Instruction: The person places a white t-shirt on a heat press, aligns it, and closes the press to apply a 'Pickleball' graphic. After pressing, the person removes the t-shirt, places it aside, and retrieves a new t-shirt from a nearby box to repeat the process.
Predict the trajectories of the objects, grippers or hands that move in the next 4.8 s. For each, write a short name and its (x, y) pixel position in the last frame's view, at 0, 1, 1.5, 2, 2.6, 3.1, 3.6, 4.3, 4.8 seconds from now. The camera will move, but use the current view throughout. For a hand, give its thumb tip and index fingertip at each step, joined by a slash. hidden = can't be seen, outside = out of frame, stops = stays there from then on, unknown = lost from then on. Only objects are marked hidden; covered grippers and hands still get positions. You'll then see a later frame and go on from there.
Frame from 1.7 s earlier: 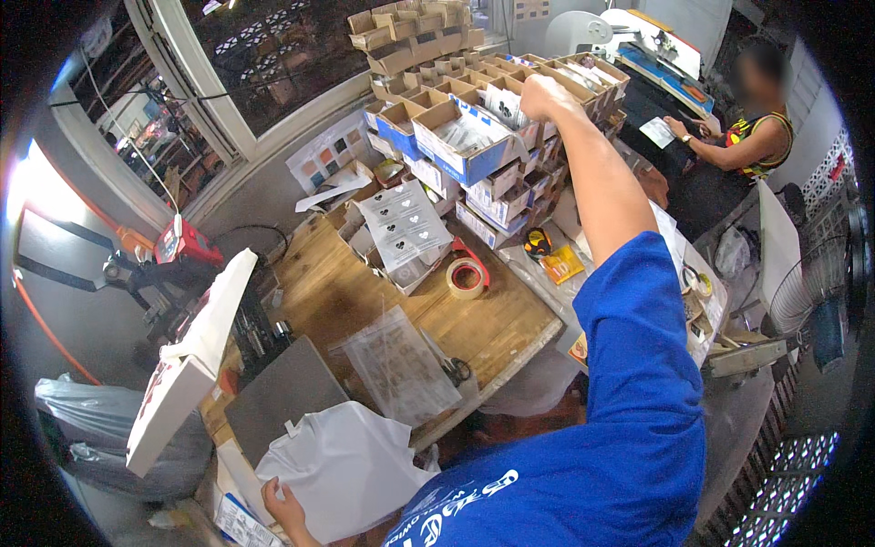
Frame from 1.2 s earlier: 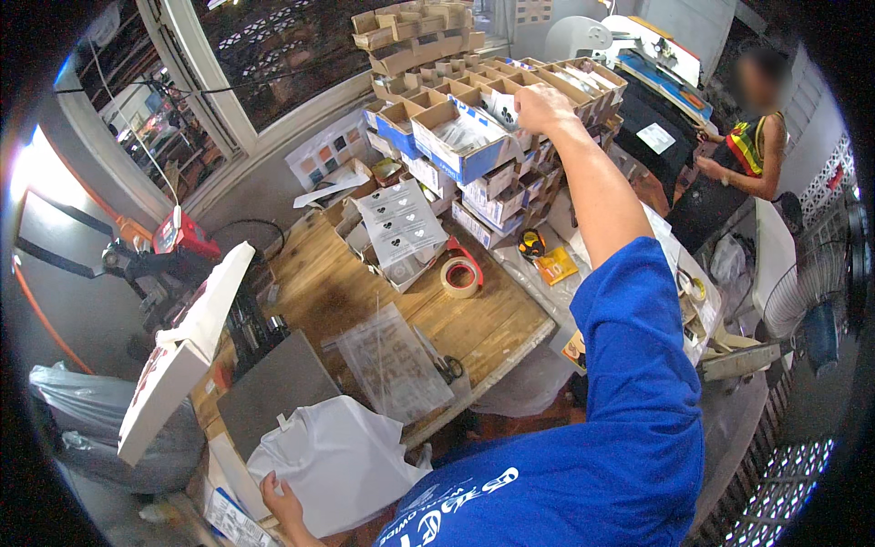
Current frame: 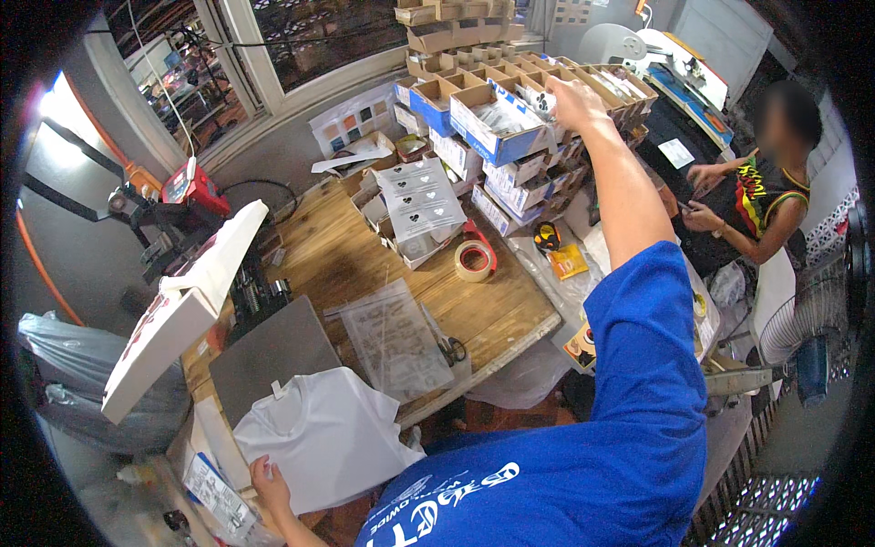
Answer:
small heart neck label transfer: (544, 101) (401, 385) (300, 395) (299, 399) (299, 400) (288, 381) (288, 381) hidden hidden
red and white heat press lid with handle: (185, 301) (185, 301) (185, 301) (185, 301) (185, 301) (185, 301) (224, 271) (264, 345) (278, 325)
left hand: (274, 469)/(266, 458) (303, 452)/(302, 447) (297, 424)/(293, 412) (304, 428)/(299, 414) (299, 427)/(297, 414) (233, 445)/(226, 436) (254, 474)/(249, 467) (250, 475)/(220, 403) (291, 443)/(268, 391)
right hand: (557, 105)/(555, 99) (410, 381)/(410, 376) (306, 398)/(311, 382) (320, 417)/(308, 407) (319, 420)/(307, 409) (349, 203)/(359, 190) (175, 369)/(170, 351) (245, 421)/(251, 411) (261, 407)/(264, 395)

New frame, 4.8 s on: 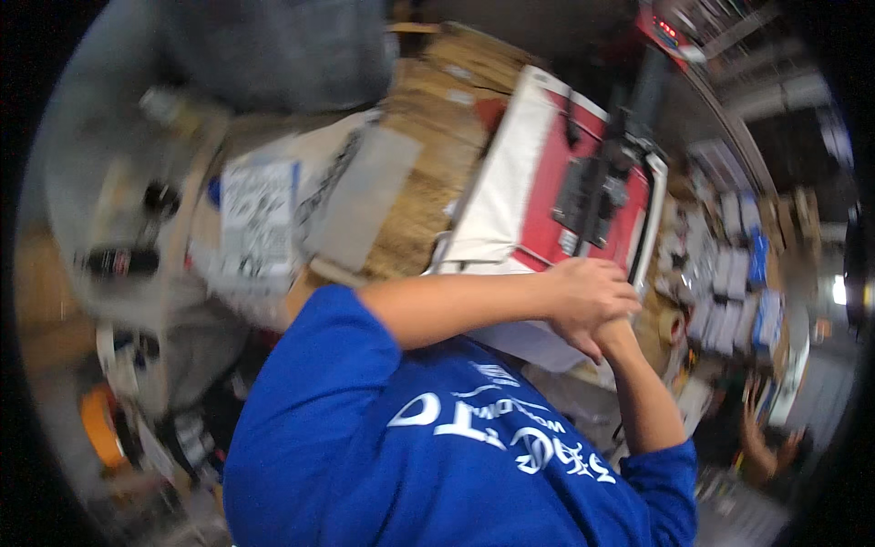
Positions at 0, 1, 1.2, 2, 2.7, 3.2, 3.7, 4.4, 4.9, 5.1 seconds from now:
red and white heat press lid with handle: (574, 198) (563, 204) (568, 208) (563, 207) (579, 216) (606, 223) (600, 219) (604, 217) (598, 214) (608, 220)
left hand: (593, 358)/(634, 310) outside outside outside outside (668, 290)/(661, 267) (691, 302)/(699, 299) (645, 388)/(651, 393) (654, 397)/(654, 388) (648, 416)/(650, 405)
right hand: (580, 287)/(591, 282) (565, 285)/(576, 275) (569, 285)/(582, 277) (573, 288)/(579, 274) (565, 292)/(567, 281) (563, 303)/(561, 288) (556, 287)/(557, 282) (534, 291)/(546, 269) stops

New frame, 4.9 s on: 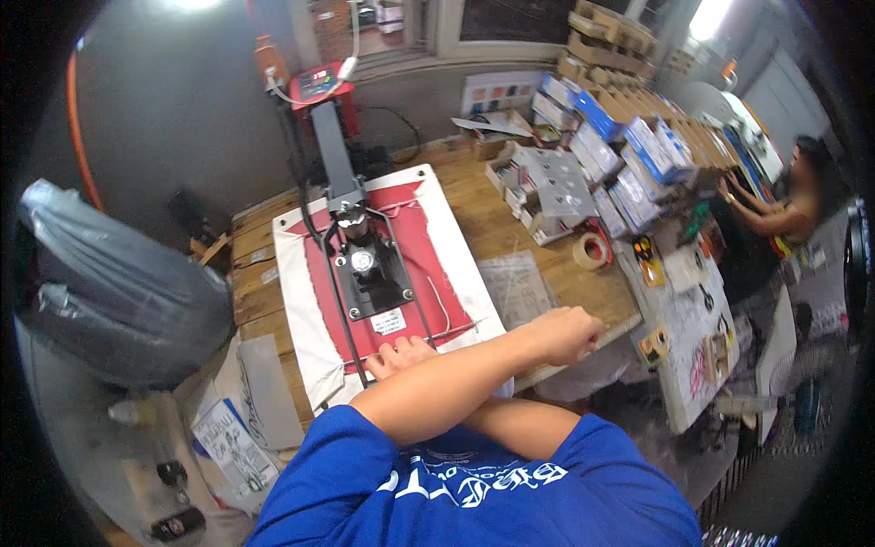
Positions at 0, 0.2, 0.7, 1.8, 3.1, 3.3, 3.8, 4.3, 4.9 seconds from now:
white t-shirt: (421, 400) (421, 400) (421, 400) (421, 400) (421, 400) (421, 400) (421, 400) (430, 397) (437, 390)
red and white heat press lid with handle: (376, 284) (385, 280) (392, 280) (378, 281) (338, 352) stops
red square rubber pad: hidden hidden hidden hidden hidden hidden (324, 345) (313, 384) (306, 376)
left hand: (589, 351)/(584, 342) (598, 372)/(592, 361) (561, 339)/(577, 342) (556, 375)/(553, 369) (341, 374)/(334, 362) (370, 346)/(363, 329) (316, 341)/(310, 324) (331, 387)/(318, 373) (331, 390)/(330, 370)
right hand: (381, 387)/(379, 361) (380, 383)/(380, 359) (359, 371)/(366, 359) (385, 394)/(389, 368) (482, 423)/(481, 398) (481, 432)/(483, 407) (587, 241)/(589, 230) (504, 316)/(507, 310) (517, 341)/(521, 338)

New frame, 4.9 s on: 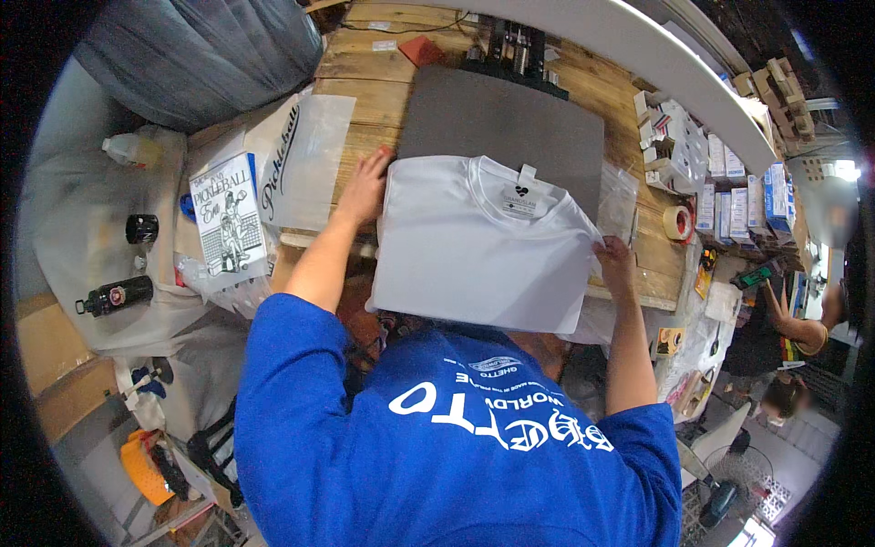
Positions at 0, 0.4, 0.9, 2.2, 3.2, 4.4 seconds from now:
white t-shirt: (485, 246) (490, 247) (706, 242) (491, 198) (485, 223) (487, 214)
small heart neck label transfer: (521, 200) (521, 200) (737, 182) hidden hidden hidden
left hand: (379, 189)/(391, 168) (389, 181)/(381, 171) (200, 33)/(207, 34) (351, 274)/(351, 279) (338, 290)/(343, 280) (351, 101)/(363, 99)
right hand: (592, 246)/(594, 246) (605, 237)/(607, 235) (790, 231)/(790, 222) (579, 301)/(571, 302) (587, 317)/(581, 313) (620, 162)/(614, 157)

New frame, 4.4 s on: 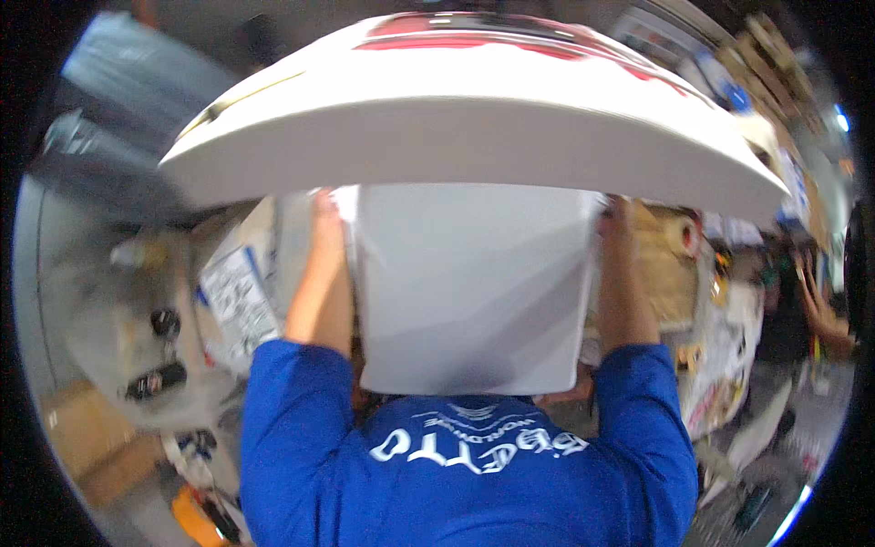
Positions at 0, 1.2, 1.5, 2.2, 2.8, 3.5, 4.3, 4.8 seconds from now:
Pickleball script transfer sheet: hidden (277, 249) (249, 285) (476, 271) (476, 261) (475, 231) stops
left hand: (324, 185)/(336, 178) (262, 290)/(237, 294) (232, 293)/(198, 288) (381, 263)/(378, 245) (411, 336)/(406, 309) (411, 311)/(404, 279) stops
right hand: (609, 187)/(603, 182) (630, 287)/(636, 283) (628, 279)/(634, 277) (619, 307)/(625, 299) (534, 329)/(541, 307) (533, 307)/(545, 284) stops

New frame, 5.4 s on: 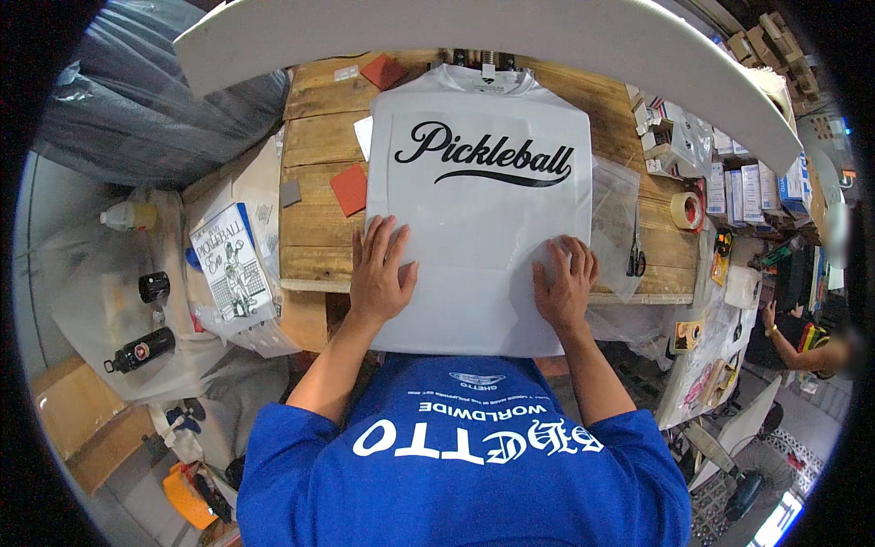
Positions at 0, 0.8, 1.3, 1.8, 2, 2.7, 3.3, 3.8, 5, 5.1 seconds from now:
white t-shirt: (479, 219) (479, 219) (479, 219) (479, 219) (479, 219) (479, 219) (479, 211) (487, 215) (482, 191) (478, 191)
left hand: (413, 265)/(406, 228) (410, 264)/(403, 227) (407, 244)/(407, 213) (405, 245)/(406, 214) (406, 246)/(407, 215) (364, 157)/(378, 169) (309, 135)/(321, 134) (301, 130)/(310, 131) (364, 283)/(360, 276) (366, 274)/(360, 270)
right hand: (539, 265)/(552, 243) (536, 265)/(550, 242) (539, 256)/(555, 233) (539, 256)/(555, 232) (540, 257)/(555, 234) (590, 180)/(577, 191) (637, 150)/(628, 147) (637, 143)/(628, 145) (740, 200)/(742, 199) unknown

